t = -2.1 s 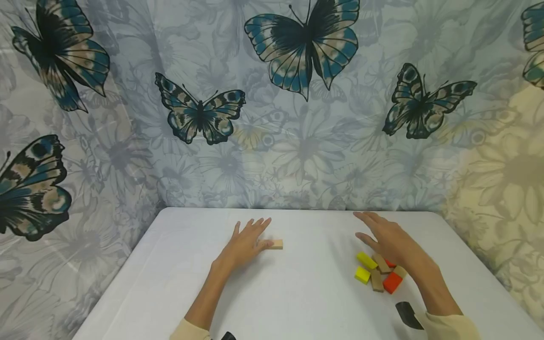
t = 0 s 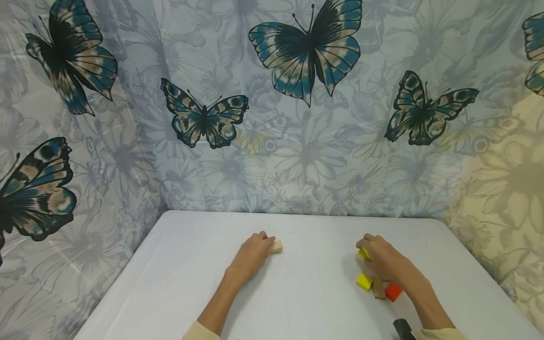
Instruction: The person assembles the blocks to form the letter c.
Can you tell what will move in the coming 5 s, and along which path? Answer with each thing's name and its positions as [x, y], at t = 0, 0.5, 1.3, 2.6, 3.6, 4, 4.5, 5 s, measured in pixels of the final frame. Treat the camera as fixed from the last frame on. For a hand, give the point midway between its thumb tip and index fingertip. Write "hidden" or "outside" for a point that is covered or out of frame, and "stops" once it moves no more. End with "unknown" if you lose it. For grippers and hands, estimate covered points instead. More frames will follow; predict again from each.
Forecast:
long wooden block: [275, 247] [273, 249] [270, 259] [270, 262] [269, 266] stops
yellow rectangular block: [365, 254] [362, 249] [339, 242] [293, 245] [278, 251] stops
left hand: [278, 246] [276, 252] [271, 268] [273, 269] [279, 266] stops
right hand: [368, 258] [365, 250] [343, 244] [302, 247] [289, 252] stops

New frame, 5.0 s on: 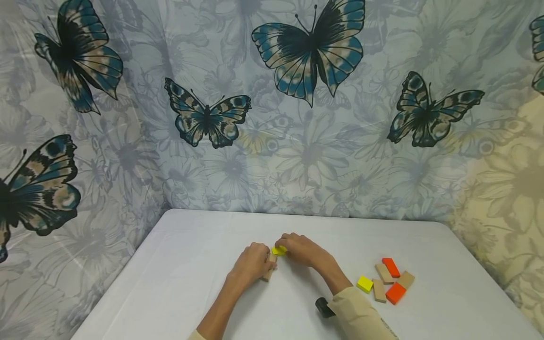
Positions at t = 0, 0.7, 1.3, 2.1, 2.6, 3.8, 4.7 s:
left hand: [279, 263] [285, 252] [283, 259] stops
right hand: [290, 253] [301, 241] [349, 226] [372, 229] [376, 241] [418, 280] [429, 278]

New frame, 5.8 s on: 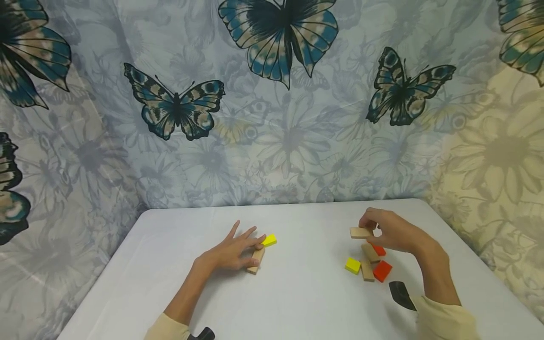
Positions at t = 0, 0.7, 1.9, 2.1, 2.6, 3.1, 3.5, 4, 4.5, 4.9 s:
short wooden block: [360, 232] [331, 231] [273, 254] [265, 267] [255, 283] [256, 284] [252, 284] stops
right hand: [370, 237] [342, 235] [287, 257] [281, 270] [271, 292] [276, 291] [275, 294] [275, 292] [279, 279] [296, 250]

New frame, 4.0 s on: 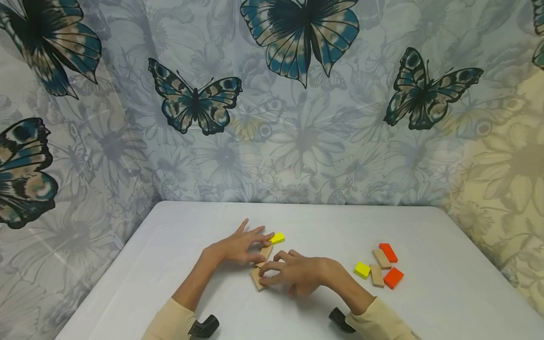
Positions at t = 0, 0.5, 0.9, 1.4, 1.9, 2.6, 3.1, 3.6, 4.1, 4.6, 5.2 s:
short wooden block: [382, 259] [382, 259] [382, 259] [382, 259] [382, 259] [382, 259] [382, 259] [375, 257] [372, 255] [369, 253] [352, 233]
left hand: [277, 248] [277, 253] [276, 254] stops
right hand: [282, 290] [286, 277] [305, 250] [332, 230] [364, 225] [389, 238] [391, 257] [382, 254] [382, 254] [376, 252] [356, 235]

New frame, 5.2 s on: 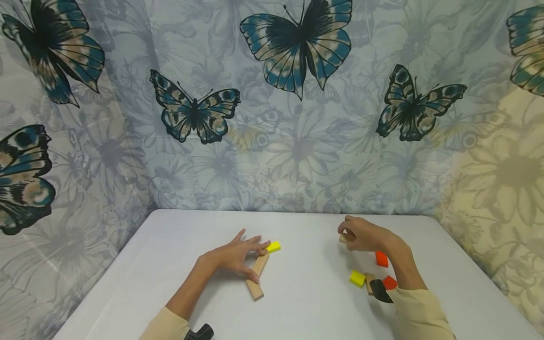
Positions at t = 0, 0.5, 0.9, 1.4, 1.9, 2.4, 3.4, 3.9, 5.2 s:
short wooden block: [347, 240] [330, 233] [310, 237] [299, 248] [300, 251] [292, 246] stops
right hand: [351, 242] [334, 232] [316, 241] [308, 250] [316, 263] [310, 258] [306, 258] [322, 251] [396, 258]

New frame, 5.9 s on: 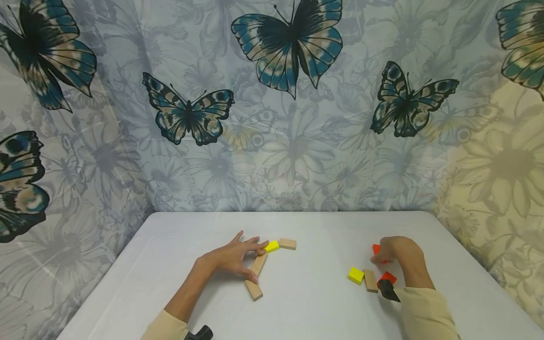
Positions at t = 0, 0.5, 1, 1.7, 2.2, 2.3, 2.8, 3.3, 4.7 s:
red rectangular block: [379, 252] [373, 246] [367, 240] [337, 233] [317, 238] [315, 240] [310, 248] [310, 248] [304, 248]

